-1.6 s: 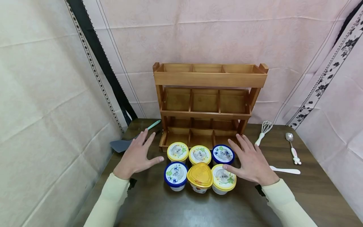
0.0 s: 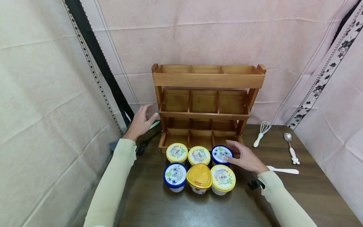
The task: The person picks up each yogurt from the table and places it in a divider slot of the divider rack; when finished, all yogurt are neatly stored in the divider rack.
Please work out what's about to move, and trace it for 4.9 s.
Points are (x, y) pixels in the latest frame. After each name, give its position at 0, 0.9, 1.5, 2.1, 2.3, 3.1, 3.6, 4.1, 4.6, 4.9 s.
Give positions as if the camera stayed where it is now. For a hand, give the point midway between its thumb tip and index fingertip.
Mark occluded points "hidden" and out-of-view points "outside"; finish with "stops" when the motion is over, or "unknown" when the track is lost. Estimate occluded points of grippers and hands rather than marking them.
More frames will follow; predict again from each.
yogurt cup with round blue lid: (222, 156) (222, 156) (222, 156) (222, 155) (222, 153) (225, 147) (228, 140) (230, 137) (229, 140) (227, 140)
left hand: (154, 109) (157, 97) stops
right hand: (224, 150) (221, 153) (222, 153) (223, 152) (224, 151) (228, 143) (231, 136) (233, 134) (232, 137) (229, 139)

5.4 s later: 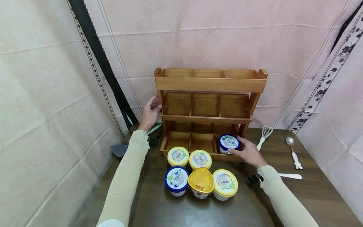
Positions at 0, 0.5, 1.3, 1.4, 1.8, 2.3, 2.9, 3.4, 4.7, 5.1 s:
yogurt cup with round yellow lid: (200, 160) (200, 160) (200, 160) (200, 160) (200, 160) (200, 160) (200, 161) (201, 158) (205, 138) (205, 138)
right hand: (232, 143) (231, 141) (218, 142) (216, 142) (209, 148) (204, 156) (202, 159) (203, 156) (208, 136) (207, 136)

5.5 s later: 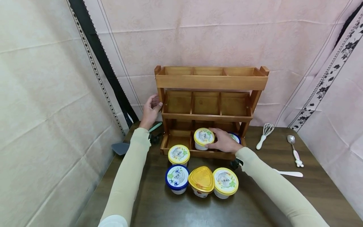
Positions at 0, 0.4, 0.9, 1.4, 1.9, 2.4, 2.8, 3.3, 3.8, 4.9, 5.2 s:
yogurt cup with round yellow lid: (179, 155) (179, 155) (179, 155) (179, 155) (179, 155) (179, 155) (179, 155) (179, 155) (179, 155) (177, 144) (176, 138)
right hand: (206, 137) (204, 140) (204, 139) (202, 136) (196, 136) (185, 142) (179, 148) (179, 154) (179, 154) (177, 142) (177, 136)

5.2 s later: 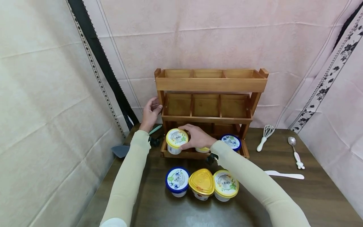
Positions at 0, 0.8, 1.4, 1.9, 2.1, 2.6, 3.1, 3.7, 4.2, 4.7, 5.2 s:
right hand: (177, 138) (178, 136) (177, 141) (178, 140) (180, 138) (185, 137) (195, 142) (215, 152) (225, 166) (226, 179) (226, 182)

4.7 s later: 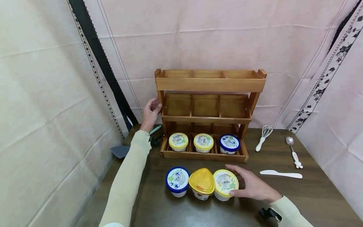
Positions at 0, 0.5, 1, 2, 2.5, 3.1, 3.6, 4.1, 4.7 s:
yogurt cup with round yellow lid: (226, 185) (226, 185) (228, 180) (237, 147) (239, 132) (242, 113) (240, 105) (237, 106) (236, 107)
right hand: (225, 178) (226, 182) (229, 176) (238, 145) (242, 129) (245, 111) (243, 104) (239, 106) (239, 107)

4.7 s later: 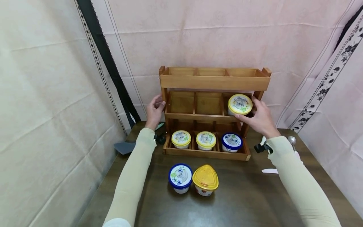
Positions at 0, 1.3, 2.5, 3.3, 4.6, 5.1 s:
yogurt cup with triangular golden lid: (205, 180) (205, 180) (205, 180) (205, 179) (212, 160) (214, 147)
right hand: (243, 105) (225, 137) (213, 162) (204, 177) (212, 158) (213, 145)

